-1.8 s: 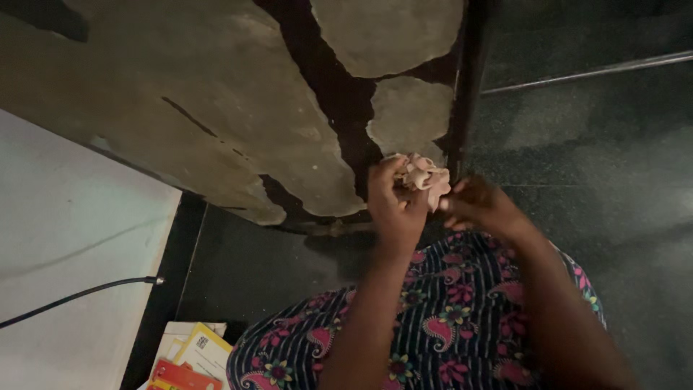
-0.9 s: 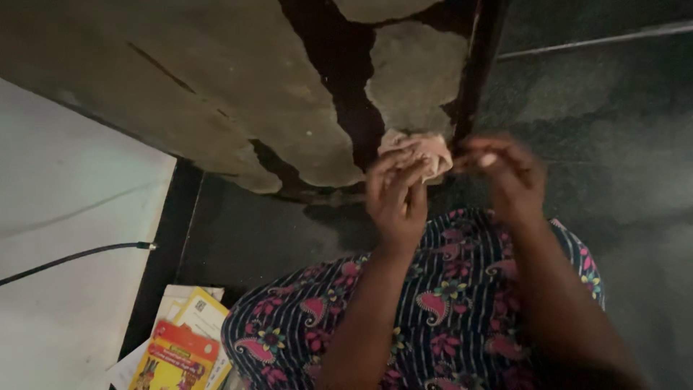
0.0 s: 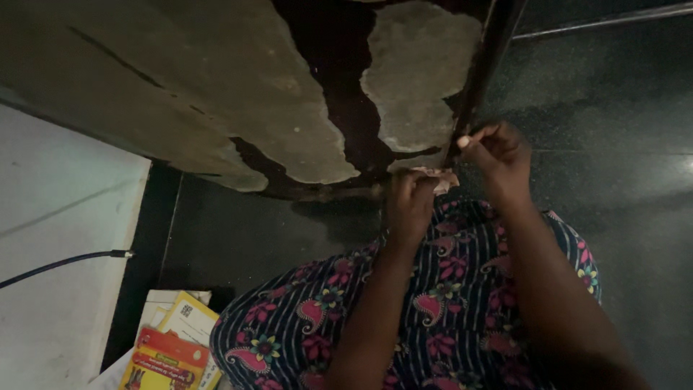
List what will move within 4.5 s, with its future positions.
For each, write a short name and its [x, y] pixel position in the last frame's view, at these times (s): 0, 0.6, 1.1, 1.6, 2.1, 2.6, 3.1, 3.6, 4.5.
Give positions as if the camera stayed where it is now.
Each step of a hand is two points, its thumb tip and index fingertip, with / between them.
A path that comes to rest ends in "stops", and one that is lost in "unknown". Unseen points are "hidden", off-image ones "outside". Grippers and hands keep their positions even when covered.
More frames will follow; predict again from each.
crumpled pale pink cloth: [435, 179] [437, 154] [433, 157] [410, 175] [366, 127] [380, 150] [349, 181] [328, 185] [437, 173]
left hand: [431, 185]/[436, 178] [425, 165]/[430, 148] [425, 168]/[430, 158] [404, 187]/[407, 173] [354, 139]/[356, 122] [371, 164]/[372, 146] [348, 191]/[345, 176] [331, 186]/[322, 182] [442, 178]/[426, 171]
right hand: [466, 140]/[475, 142] [461, 144]/[463, 147] [455, 177]/[452, 164] [429, 194]/[427, 176] [423, 182]/[413, 157] [417, 175]/[408, 155] [408, 183]/[399, 166] [464, 154]/[471, 134] [451, 157]/[457, 138]

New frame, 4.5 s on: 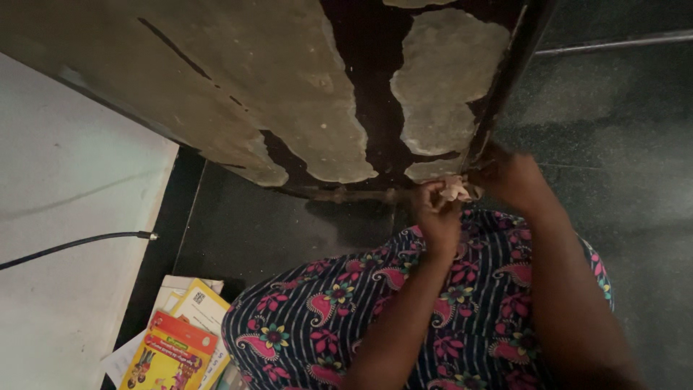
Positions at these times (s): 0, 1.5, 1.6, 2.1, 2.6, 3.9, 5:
crumpled pale pink cloth: [456, 190] [510, 148] [521, 144] [524, 137] [537, 123] [553, 14] [503, 144]
left hand: [460, 195]/[445, 186] [412, 176]/[323, 144] [411, 176]/[320, 146] [251, 166]/[212, 152] [260, 171]/[225, 166] [343, 162]/[256, 137] [338, 177]/[277, 139]
right hand: [471, 175]/[480, 157] [490, 146]/[486, 148] [503, 130]/[492, 134] [487, 137]/[517, 128] [490, 122]/[512, 118] [562, 24]/outside [494, 152]/[503, 155]

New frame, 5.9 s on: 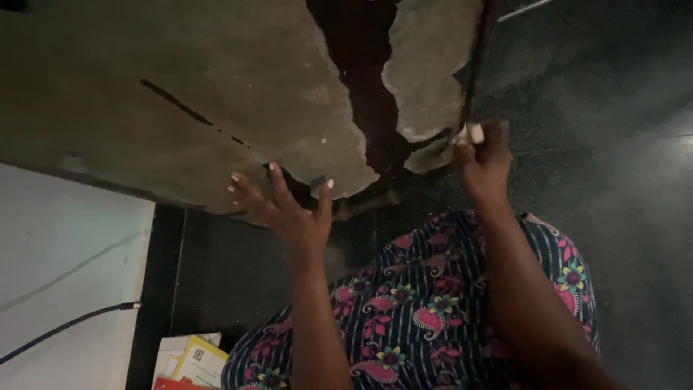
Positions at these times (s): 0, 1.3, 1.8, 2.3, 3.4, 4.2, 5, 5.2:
crumpled pale pink cloth: [469, 135] hidden hidden hidden [496, 52] [478, 127] [472, 155] [469, 160]
left hand: [331, 184]/[273, 166] outside outside outside outside [310, 142]/[248, 124] [311, 206]/[291, 190] [312, 205]/[287, 191]
right hand: [465, 142]/[476, 129] outside unknown

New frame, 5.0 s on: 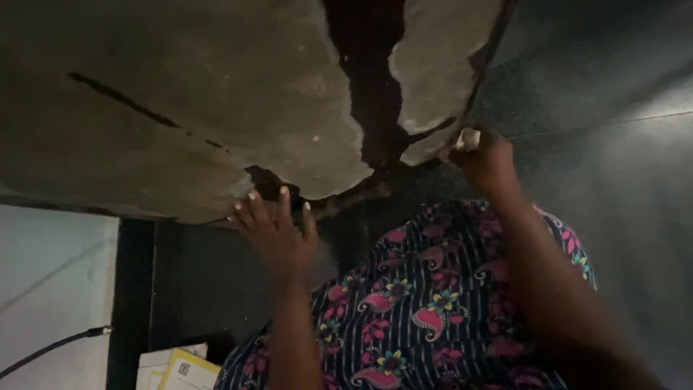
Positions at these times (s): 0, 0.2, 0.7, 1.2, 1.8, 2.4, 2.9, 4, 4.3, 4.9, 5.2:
crumpled pale pink cloth: [467, 140] [463, 144] [415, 170] hidden hidden hidden hidden hidden hidden [388, 184] [384, 195]
left hand: [305, 201]/[284, 186] [306, 201]/[280, 188] [305, 202]/[283, 187] [373, 222]/[360, 196] [361, 221]/[344, 192] [350, 214]/[326, 193] stops
right hand: [451, 152]/[466, 134] [447, 156]/[462, 137] [414, 203]/[400, 178] [422, 196]/[414, 162] [386, 201]/[381, 177] [388, 174]/[393, 155] [388, 178]/[385, 164] [370, 186]/[367, 175] [375, 188]/[373, 179] [398, 181]/[397, 157] [384, 191]/[391, 185]

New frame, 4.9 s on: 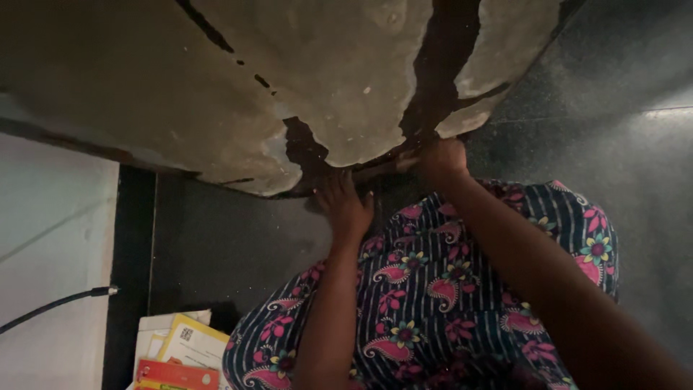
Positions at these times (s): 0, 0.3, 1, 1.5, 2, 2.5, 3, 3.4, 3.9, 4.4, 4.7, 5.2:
crumpled pale pink cloth: [408, 163] [401, 174] [369, 186] [352, 197] [379, 193] [346, 185] [367, 183] [396, 161] hidden hidden hidden hidden
left hand: [371, 195]/[345, 170] [371, 196]/[346, 170] [374, 190]/[372, 180] [344, 176]/[354, 188] [374, 182]/[376, 177] [340, 181]/[345, 177] [364, 184]/[366, 176] [354, 198]/[332, 175] [356, 204]/[339, 180] [356, 207]/[341, 178] [357, 206]/[339, 176] [357, 206]/[331, 172]
right hand: [420, 160]/[420, 134] [403, 170]/[410, 165] [369, 187]/[369, 170] [369, 212]/[372, 200] [380, 186]/[373, 174] [375, 188]/[368, 178] [376, 189]/[369, 169] [406, 159]/[402, 149] [392, 164]/[395, 156] [378, 161]/[379, 143] [367, 166]/[364, 153] [386, 151]/[385, 137]

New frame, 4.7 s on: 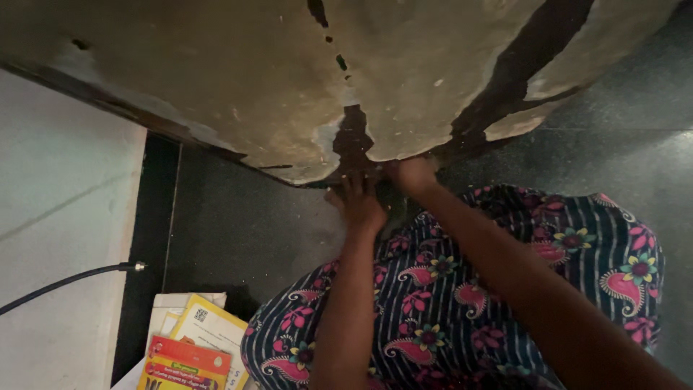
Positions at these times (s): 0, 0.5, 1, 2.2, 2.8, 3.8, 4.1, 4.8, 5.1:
crumpled pale pink cloth: hidden hidden hidden hidden hidden [401, 167] [415, 175] [430, 167] [431, 168]
left hand: [386, 207]/[369, 175] [385, 207]/[363, 169] [376, 199]/[358, 172] [371, 197]/[358, 169] [372, 196]/[355, 168] [366, 177]/[360, 174] [367, 194]/[365, 185] [333, 215]/[315, 197] [331, 194]/[297, 185]
right hand: [396, 167]/[394, 154] [419, 153]/[419, 139] [406, 159]/[408, 135] [413, 161]/[408, 145] [402, 164]/[398, 150] [412, 181]/[407, 160] [417, 184]/[422, 172] [436, 164]/[436, 154] [442, 154]/[442, 149]

